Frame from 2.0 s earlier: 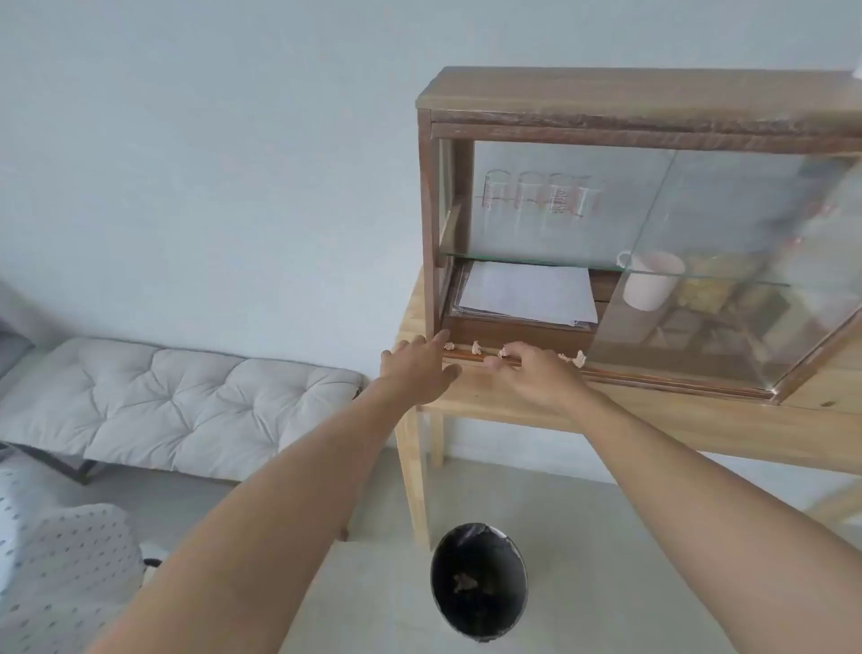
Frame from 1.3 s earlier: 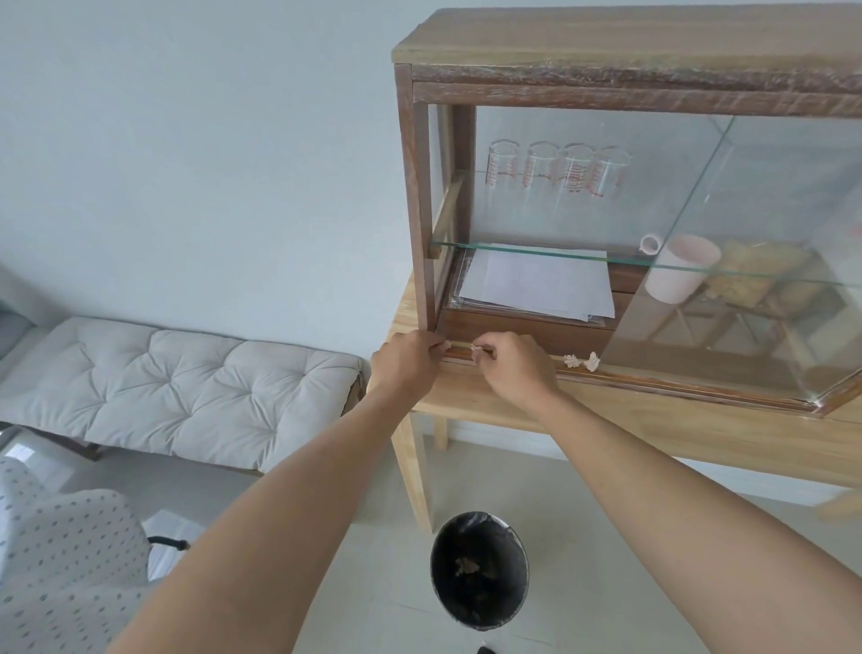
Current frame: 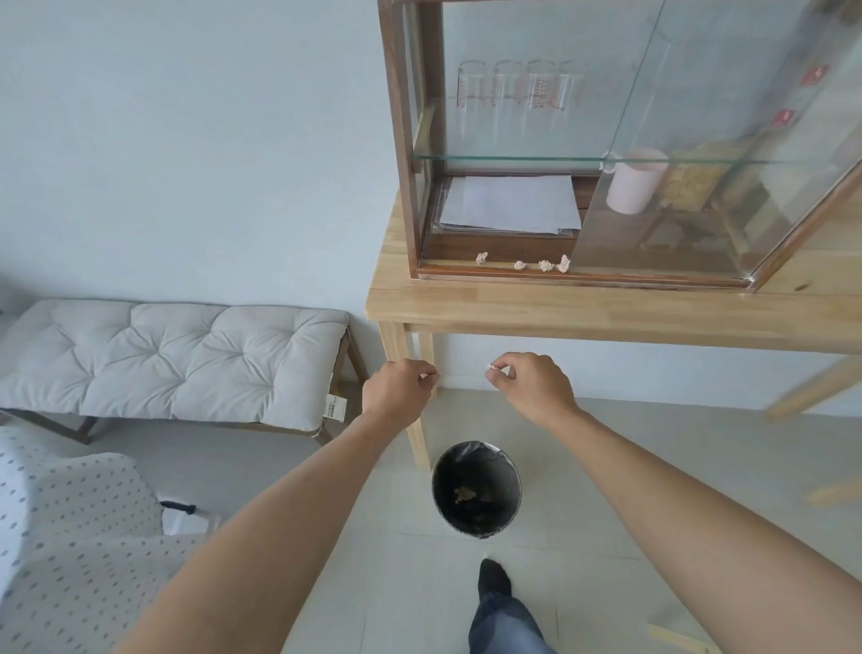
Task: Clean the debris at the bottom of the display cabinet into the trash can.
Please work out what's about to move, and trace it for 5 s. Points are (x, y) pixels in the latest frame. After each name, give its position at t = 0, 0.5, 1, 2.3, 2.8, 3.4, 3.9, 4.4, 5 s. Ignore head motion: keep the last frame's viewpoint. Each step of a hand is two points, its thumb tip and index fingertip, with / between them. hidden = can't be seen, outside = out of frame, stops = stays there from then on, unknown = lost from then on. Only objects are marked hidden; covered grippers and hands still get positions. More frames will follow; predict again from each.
small crumpled paper scrap: (427, 376) (447, 422) hidden hidden hidden hidden hidden hidden hidden
small crumpled paper scrap: (494, 367) (498, 425) (493, 441) hidden hidden hidden hidden hidden hidden
small crumpled paper scrap: (481, 258) (481, 258) (481, 258) (481, 258) (481, 258) (484, 258) (472, 269) (453, 321) (448, 413)
small crumpled paper scrap: (520, 264) (520, 264) (520, 264) (520, 264) (520, 264) (519, 266) (522, 278) (521, 330) (510, 428)
left hand: (429, 372)/(436, 374) (451, 417)/(453, 421) (469, 422)/(469, 420) (449, 319)/(445, 305) (465, 262)/(463, 251) (485, 254)/(484, 255) (472, 266)/(471, 269) (459, 315)/(459, 318) (452, 407)/(453, 410)
right hand: (490, 369)/(490, 373) (497, 427)/(504, 438) (499, 434)/(506, 427) (511, 320)/(521, 310) (519, 266)/(524, 263) (522, 266)/(519, 263) (526, 279)/(522, 281) (525, 330)/(522, 333) (513, 425)/(512, 431)

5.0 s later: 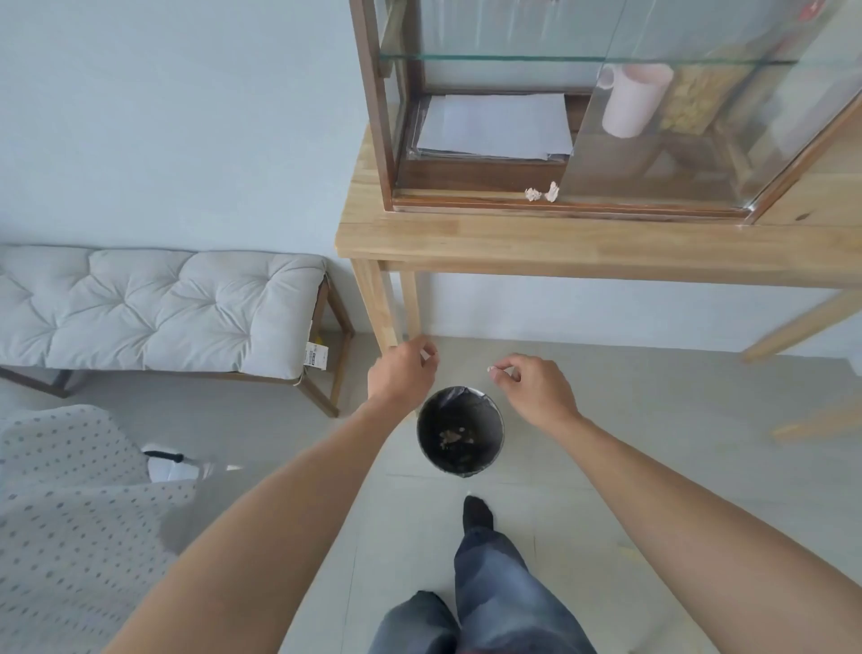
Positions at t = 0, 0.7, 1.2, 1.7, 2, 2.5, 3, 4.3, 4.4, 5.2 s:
small crumpled paper scrap: (427, 355) (456, 385) hidden hidden hidden hidden hidden hidden hidden hidden
small crumpled paper scrap: (492, 369) (483, 396) hidden hidden hidden hidden hidden hidden hidden hidden
small crumpled paper scrap: (532, 194) (532, 194) (532, 194) (532, 194) (532, 194) (532, 194) (531, 195) (476, 289) (474, 303) (456, 387)
small crumpled paper scrap: (552, 191) (552, 191) (552, 191) (552, 191) (552, 191) (553, 195) (548, 201) (517, 290) (511, 308) (476, 407)
left hand: (431, 349)/(433, 352) (444, 367)/(444, 361) (437, 343)/(433, 333) (438, 277)/(434, 263) (455, 232)/(453, 217) (501, 195)/(502, 183) (529, 191)/(536, 182) (474, 284)/(474, 291) (472, 298)/(474, 304) (456, 352)/(455, 343)
right hand: (494, 367)/(494, 372) (497, 375)/(500, 374) (504, 350)/(510, 348) (523, 279)/(527, 277) (538, 231)/(542, 231) (541, 186)/(547, 182) (552, 197)/(549, 180) (526, 285)/(518, 290) (519, 303)/(514, 309) (502, 356)/(501, 352)

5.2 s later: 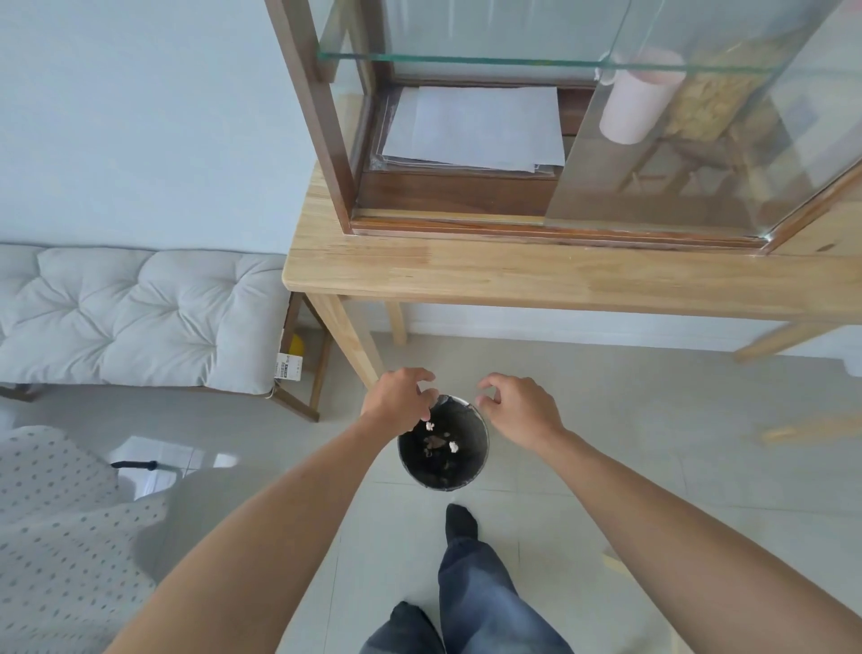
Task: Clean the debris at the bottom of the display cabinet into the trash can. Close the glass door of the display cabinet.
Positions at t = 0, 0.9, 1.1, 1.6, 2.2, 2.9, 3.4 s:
sliding glass cabinet door: (707, 84) (707, 84) (707, 84) (764, 57) (701, 59) (537, 55) (483, 56)
left hand: (430, 388)/(431, 375) (372, 289)/(373, 269) (339, 219)/(335, 192) (364, 191)/(281, 80) (379, 194)/(281, 74) (374, 196)/(269, 70) (375, 203)/(268, 72)
right hand: (480, 395)/(480, 387) (512, 304)/(508, 293) (551, 228)/(546, 221) (678, 133)/outside (636, 109)/outside (455, 106)/outside (397, 110)/outside

